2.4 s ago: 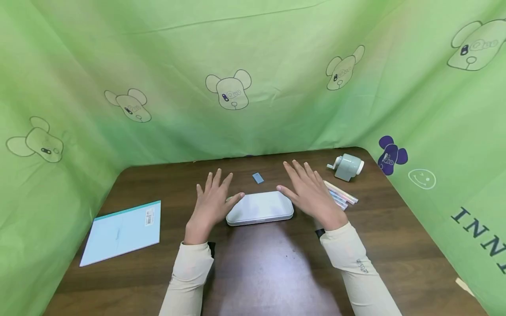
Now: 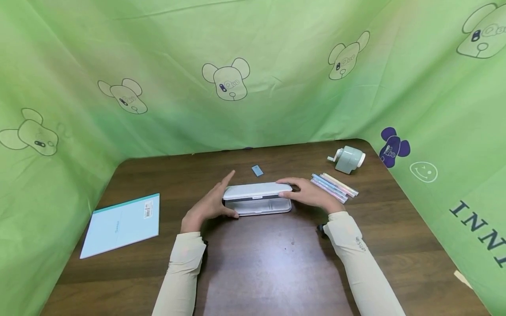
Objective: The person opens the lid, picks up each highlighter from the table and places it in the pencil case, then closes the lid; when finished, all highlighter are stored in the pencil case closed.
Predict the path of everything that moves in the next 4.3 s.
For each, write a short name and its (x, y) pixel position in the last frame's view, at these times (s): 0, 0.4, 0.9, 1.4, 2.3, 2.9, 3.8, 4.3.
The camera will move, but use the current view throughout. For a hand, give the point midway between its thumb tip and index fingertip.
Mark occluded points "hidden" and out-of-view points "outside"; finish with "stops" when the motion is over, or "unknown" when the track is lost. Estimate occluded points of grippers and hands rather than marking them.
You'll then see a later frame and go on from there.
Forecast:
yellow highlighter: (341, 183) (341, 183) (341, 183) (341, 183) (341, 183) (340, 183) (271, 187) (249, 193)
right hand: (282, 188) (286, 176) (289, 171) (292, 166) (362, 186) (360, 190) (291, 190) (268, 194)

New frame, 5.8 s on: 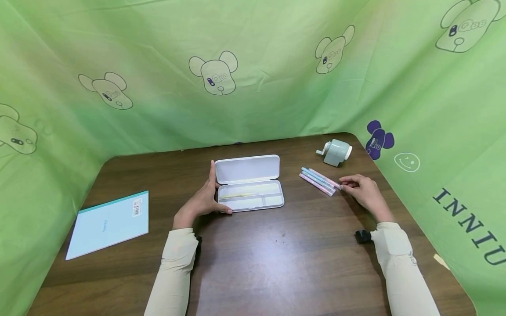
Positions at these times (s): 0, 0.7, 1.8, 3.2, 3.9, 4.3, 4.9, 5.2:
pink highlighter: (326, 178) (326, 174) (261, 186) (239, 187) stops
blue highlighter: (319, 178) (319, 178) (319, 178) (319, 178) (319, 178) (318, 177) (288, 179) (260, 184)
right hand: (347, 185) (346, 182) (281, 186) (296, 177) (336, 182) (335, 184) (305, 182) (279, 185)

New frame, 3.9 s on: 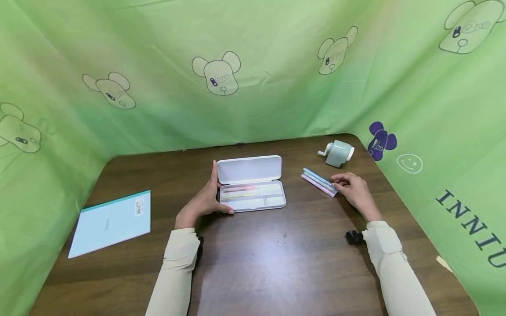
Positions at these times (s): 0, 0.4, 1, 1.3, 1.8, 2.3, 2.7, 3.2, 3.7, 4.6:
blue highlighter: (319, 178) (320, 177) (290, 179) (262, 185) (240, 190) stops
pale green highlighter: (320, 183) (320, 183) (320, 183) (320, 183) (320, 183) (320, 183) (320, 183) (320, 183) (322, 179) (247, 187)
right hand: (338, 183) (337, 184) (307, 182) (281, 186) (258, 187) (296, 183) (339, 183) (339, 190) (342, 186) (268, 187)

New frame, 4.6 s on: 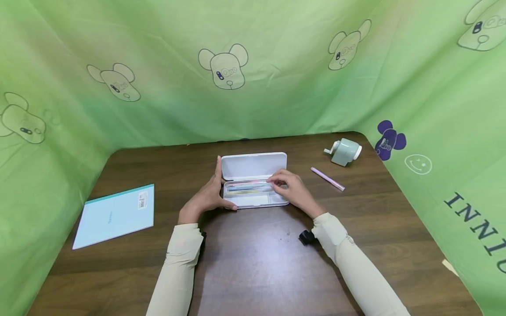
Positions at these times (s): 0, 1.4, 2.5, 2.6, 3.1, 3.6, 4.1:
lilac highlighter: (327, 179) (327, 179) (302, 178) (290, 181) (249, 185) (246, 188) (246, 188)
right hand: (273, 184) (346, 186) (323, 184) (311, 184) (269, 186) (283, 177) (296, 164)

